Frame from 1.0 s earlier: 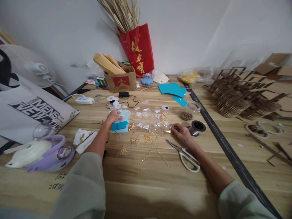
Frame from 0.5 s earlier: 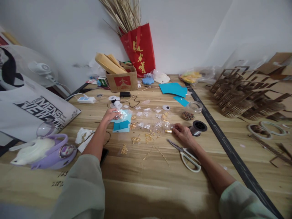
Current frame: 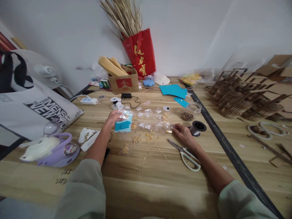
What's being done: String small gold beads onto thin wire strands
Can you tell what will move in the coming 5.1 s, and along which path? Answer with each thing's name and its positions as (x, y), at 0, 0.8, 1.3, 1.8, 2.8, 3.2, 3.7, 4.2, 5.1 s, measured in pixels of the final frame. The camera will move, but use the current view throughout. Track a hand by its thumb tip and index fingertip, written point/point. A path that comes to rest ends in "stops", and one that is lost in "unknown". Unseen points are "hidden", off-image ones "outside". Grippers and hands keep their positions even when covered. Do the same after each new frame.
small clear plastic bag of gold findings: (124, 116) (123, 115) (124, 113) (125, 114) (123, 116) (120, 117) (124, 117) (153, 134) (155, 138)
left hand: (124, 113)/(124, 112) (123, 111)/(123, 111) (124, 112)/(124, 110) (124, 114)/(124, 110) (126, 117)/(124, 115) (122, 117)/(121, 116) (126, 117)/(127, 115) (155, 136)/(154, 129) (154, 140)/(153, 142)
right hand: (174, 130)/(173, 129) (174, 129)/(173, 129) (174, 130)/(173, 128) (174, 130)/(172, 128) (174, 129)/(173, 129) (175, 129)/(174, 127) (175, 129)/(174, 127) (164, 133)/(164, 138) (159, 139)/(159, 140)

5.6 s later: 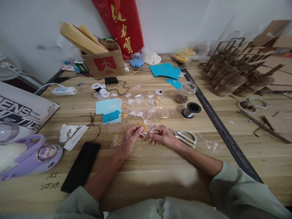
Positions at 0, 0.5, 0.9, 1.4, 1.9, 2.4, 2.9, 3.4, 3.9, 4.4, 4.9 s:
left hand: (145, 129)/(144, 132) (147, 131)/(144, 136) (145, 130)/(144, 135) (141, 128)/(143, 135) (145, 130)/(143, 133) (145, 130)/(142, 135) (148, 133)/(144, 136) stops
right hand: (148, 136)/(150, 137) (150, 134)/(151, 134) (150, 135)/(151, 135) (150, 136)/(151, 135) (150, 133)/(151, 132) (151, 132)/(151, 130) (150, 135)/(151, 133) (149, 137)/(149, 134) (149, 138)/(149, 136) (150, 139)/(150, 136) (150, 139)/(149, 139)

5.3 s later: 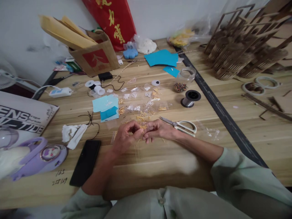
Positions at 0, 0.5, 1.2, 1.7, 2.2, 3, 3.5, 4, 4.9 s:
small clear plastic bag of gold findings: (143, 128) (144, 129) (144, 129) (143, 127) (139, 122) (130, 119) (130, 120) (128, 123) (134, 128)
white-handled scissors: (179, 125) (179, 125) (179, 125) (179, 125) (179, 125) (181, 128) (170, 120) (155, 128) (154, 132)
left hand: (143, 131)/(139, 134) (143, 131)/(138, 135) (143, 128)/(139, 131) (143, 126)/(142, 130) (136, 121)/(138, 117) (125, 116)/(127, 115) (126, 118)/(128, 111) (128, 120)/(129, 119) (136, 125)/(138, 123)
right hand: (144, 138)/(145, 137) (145, 136)/(146, 135) (146, 133)/(145, 132) (145, 131)/(147, 132) (172, 119)/(170, 117) (186, 131)/(176, 123) (169, 132)/(163, 117) (152, 138)/(150, 121) (151, 139)/(148, 128)

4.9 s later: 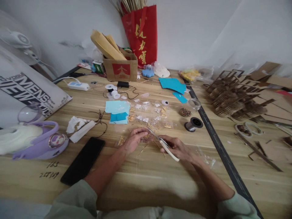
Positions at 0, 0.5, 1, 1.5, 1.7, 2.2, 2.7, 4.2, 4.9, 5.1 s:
small clear plastic bag of gold findings: (146, 136) (144, 136) (144, 137) (146, 140) (146, 140) (143, 131) (143, 129) (132, 128) (134, 132) (136, 139)
white-handled scissors: (163, 144) (163, 145) (162, 144) (161, 145) (162, 146) (189, 149) (185, 159) stops
left hand: (150, 134)/(150, 133) (148, 132)/(149, 133) (149, 134)/(150, 137) (152, 138)/(153, 139) (151, 137)/(152, 139) (145, 128)/(146, 127) (146, 130)/(146, 128) (132, 118)/(134, 118) (139, 128)/(138, 127) (143, 138)/(141, 138)
right hand: (160, 150)/(156, 140) (160, 149)/(156, 140) (160, 151)/(155, 139) (158, 151)/(153, 141) (158, 150)/(154, 141) (190, 151)/(189, 146) (185, 157)/(182, 152) (173, 127)/(171, 127) (181, 142)/(181, 142) (159, 143)/(157, 143)

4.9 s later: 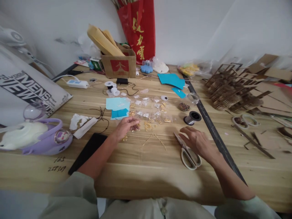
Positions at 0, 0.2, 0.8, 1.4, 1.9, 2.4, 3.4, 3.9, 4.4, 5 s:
small clear plastic bag of gold findings: (135, 127) (138, 133) (137, 132) (139, 132) (140, 132) (140, 132) (142, 132) (143, 131) (143, 130) (140, 128)
left hand: (140, 122)/(139, 122) (144, 131)/(142, 132) (141, 136)/(142, 126) (139, 135)/(141, 124) (142, 131)/(139, 131) (142, 130)/(140, 130) (143, 130)/(140, 131) (142, 129)/(142, 131) stops
right hand: (181, 135)/(181, 134) (160, 136)/(158, 136) (141, 136)/(138, 136) (142, 135)/(140, 137) (143, 132)/(142, 134) (144, 129)/(143, 133) (145, 129)/(147, 133) (148, 127)/(147, 133) (147, 128)/(149, 127) (145, 131)/(142, 128)

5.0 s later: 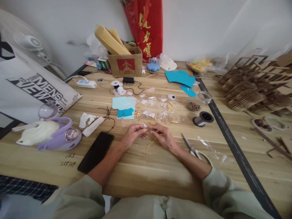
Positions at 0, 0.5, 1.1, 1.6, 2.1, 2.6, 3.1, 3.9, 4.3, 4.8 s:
thin gold chain strand: (150, 128) (151, 129) (154, 130) (161, 136) (162, 136) (163, 139) stops
left hand: (148, 131)/(148, 130) (149, 133)/(149, 132) (148, 131)/(147, 130) (148, 131)/(147, 130) (148, 131)/(149, 128) (147, 131)/(145, 129) (145, 129)/(144, 128) (140, 125)/(139, 123) (141, 126)/(140, 124) (141, 126)/(141, 124)
right hand: (150, 132)/(147, 128) (151, 132)/(151, 133) (153, 128)/(153, 130) (154, 124)/(156, 127) (153, 127)/(154, 126) (152, 129)/(150, 128) (152, 128)/(150, 126) (152, 129)/(153, 129) (153, 126)/(155, 128) (154, 125)/(155, 127)

